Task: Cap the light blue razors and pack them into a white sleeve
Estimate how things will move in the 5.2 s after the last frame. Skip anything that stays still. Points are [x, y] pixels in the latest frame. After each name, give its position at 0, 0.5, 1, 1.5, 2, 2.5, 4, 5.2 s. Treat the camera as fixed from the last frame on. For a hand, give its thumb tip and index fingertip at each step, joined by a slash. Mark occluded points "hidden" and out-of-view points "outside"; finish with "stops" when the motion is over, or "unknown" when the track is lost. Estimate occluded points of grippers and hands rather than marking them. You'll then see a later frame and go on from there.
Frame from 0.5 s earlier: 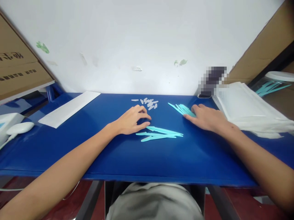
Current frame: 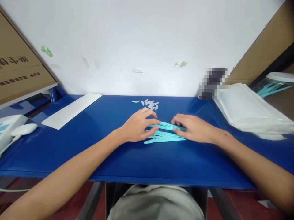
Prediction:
light blue razor: hidden [168, 128] [167, 110] [165, 108] [165, 108] [162, 108] [164, 111] [165, 109]
light blue razor: hidden hidden [170, 127] [170, 127] [170, 127] [170, 127] [170, 127] [172, 115]
left hand: [158, 128]/[161, 124] [144, 115]/[152, 111] [151, 113]/[148, 113] [150, 115]/[151, 115] [151, 114]/[152, 115] [151, 115]/[152, 116] [151, 113]/[153, 114] [141, 110]/[146, 110]
right hand: [175, 129]/[175, 128] [169, 128]/[170, 131] [170, 113]/[172, 115] [168, 116]/[169, 118] [168, 116]/[169, 119] [164, 117]/[166, 119] [174, 117]/[174, 116] [181, 119]/[184, 122]

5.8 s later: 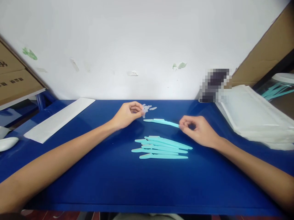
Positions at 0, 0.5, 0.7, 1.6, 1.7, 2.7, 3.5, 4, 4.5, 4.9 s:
light blue razor: [172, 123] [170, 122] [169, 122] [162, 122] stops
light blue razor: [171, 142] [171, 142] [171, 142] [170, 141] [170, 140] [168, 122] [165, 124] [162, 132] stops
light blue razor: hidden hidden hidden hidden hidden [170, 139] [170, 139] [170, 139] [174, 134] [176, 113]
clear razor cap: [143, 113] [151, 116] [151, 117] [149, 119] stops
clear razor cap: hidden hidden hidden hidden hidden [149, 117] [151, 121] [148, 129] stops
left hand: [145, 115]/[145, 111] [150, 115]/[146, 115] [151, 117]/[148, 117] [140, 119]/[148, 114] [140, 119]/[147, 115] [148, 118]/[146, 118] [150, 124]/[151, 123] [135, 114]/[144, 111] [138, 115]/[144, 114] [141, 115]/[142, 116]
right hand: [180, 127]/[183, 131] [178, 126]/[182, 130] [177, 125]/[181, 130] [173, 142]/[176, 143] [173, 140]/[176, 142] [177, 125]/[177, 127] [171, 127]/[171, 129] [177, 141]/[177, 139] [181, 134]/[185, 138] [186, 117]/[188, 121]

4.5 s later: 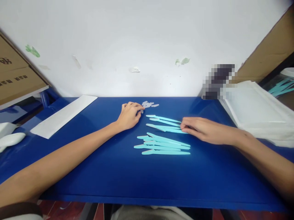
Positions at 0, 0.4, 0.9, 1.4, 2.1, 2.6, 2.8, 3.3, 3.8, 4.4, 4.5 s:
light blue razor: [176, 130] [178, 109] [176, 118] [169, 116] [165, 118] [163, 125] stops
light blue razor: [168, 140] [168, 140] [168, 140] [168, 140] [168, 140] [168, 140] [168, 139] [166, 140] [170, 136] [170, 116] [170, 116]
clear razor cap: hidden [144, 112] [148, 113] [152, 115] [153, 116] [149, 123] stops
clear razor cap: hidden hidden hidden [133, 104] [133, 104] [133, 104] [135, 105] [140, 109] [149, 109] [153, 112] [154, 112]
left hand: [140, 112]/[145, 111] [143, 112]/[143, 113] [146, 113]/[148, 113] [149, 118]/[152, 115] [150, 118]/[153, 117] [134, 106]/[137, 103] [132, 107]/[134, 106] [144, 111]/[142, 111] [148, 111]/[151, 108] [150, 114]/[153, 113] [150, 114]/[152, 114]
right hand: [183, 130]/[187, 134] [189, 113]/[190, 117] [186, 117]/[188, 122] [181, 118]/[180, 121] [176, 121]/[170, 120] [177, 133]/[173, 132] [173, 139]/[170, 139] [174, 146]/[175, 143] [179, 138]/[184, 140] [182, 123]/[180, 124] [182, 123]/[179, 123]

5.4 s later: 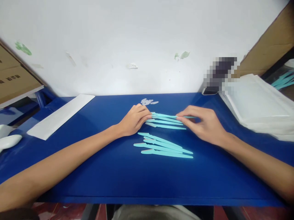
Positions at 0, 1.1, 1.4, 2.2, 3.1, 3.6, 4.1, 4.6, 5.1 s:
light blue razor: [161, 140] [159, 140] [167, 139] [169, 117] [169, 110] [167, 117] [165, 116] [165, 116] hidden
light blue razor: [169, 147] [169, 147] [169, 147] [169, 147] [169, 147] [169, 147] [169, 147] [169, 131] [169, 119]
clear razor cap: hidden hidden [146, 111] [147, 106] [149, 107] [152, 114] [152, 113] [152, 113] hidden
clear razor cap: hidden hidden hidden hidden hidden hidden hidden [141, 105] [147, 108]
left hand: [150, 115]/[150, 120] [148, 111]/[154, 106] [146, 112]/[147, 111] [145, 104]/[144, 104] [147, 106]/[145, 107] [149, 110]/[151, 111] [144, 112]/[147, 109] [143, 105]/[143, 106] [146, 110]/[151, 103]
right hand: [180, 118]/[178, 120] [171, 143]/[170, 143] [182, 141]/[187, 143] [180, 126]/[185, 130] [184, 114]/[186, 117] [178, 120]/[180, 123] [176, 148]/[173, 145] [180, 136]/[183, 138] [178, 121]/[178, 126]

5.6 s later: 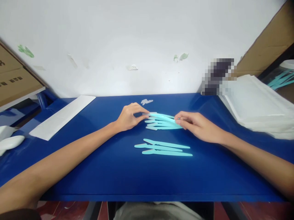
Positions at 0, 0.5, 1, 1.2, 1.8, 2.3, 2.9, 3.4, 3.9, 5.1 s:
light blue razor: [167, 144] [167, 144] [166, 143] [168, 141] [169, 130] [167, 123] [168, 124] [168, 123] [167, 123] hidden
light blue razor: [167, 153] [167, 153] [167, 153] [167, 153] [167, 153] [167, 153] [167, 153] [167, 153] [167, 153] [165, 135]
clear razor cap: hidden hidden hidden hidden [139, 118] [143, 115] [148, 119] [149, 119] hidden hidden
left hand: [151, 117]/[150, 116] [140, 101]/[140, 103] [139, 102]/[140, 97] [143, 109]/[146, 102] [137, 118]/[141, 114] [142, 114]/[140, 115] [147, 119]/[146, 117] [146, 119]/[146, 119] [148, 116]/[150, 116] [137, 132]/[139, 126]
right hand: [176, 122]/[177, 125] [175, 122]/[173, 121] [173, 145]/[173, 146] [175, 142]/[177, 145] [178, 136]/[184, 138] [179, 131]/[184, 135] [179, 130]/[178, 133] [181, 129]/[181, 132] [171, 129]/[172, 130] [180, 141]/[187, 143]

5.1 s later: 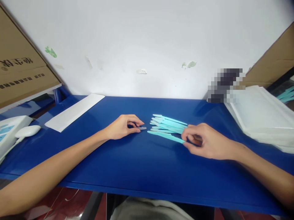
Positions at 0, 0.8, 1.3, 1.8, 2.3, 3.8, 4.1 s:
light blue razor: [169, 137] [165, 123] [163, 126] [173, 119] [167, 132] [163, 137] [165, 134]
clear razor cap: [142, 128] [141, 120] [144, 124] [163, 112] [153, 134] stops
left hand: [142, 131]/[145, 126] [142, 124]/[140, 120] [145, 128]/[145, 124] [148, 129]/[147, 119] [145, 124]/[142, 122] [153, 137]/[155, 134] [153, 139]/[157, 130]
right hand: [184, 144]/[190, 147] [179, 129]/[173, 130] [177, 131]/[174, 136] [181, 127]/[176, 125] [180, 131]/[183, 135] [171, 138]/[172, 145] [174, 134]/[172, 131]

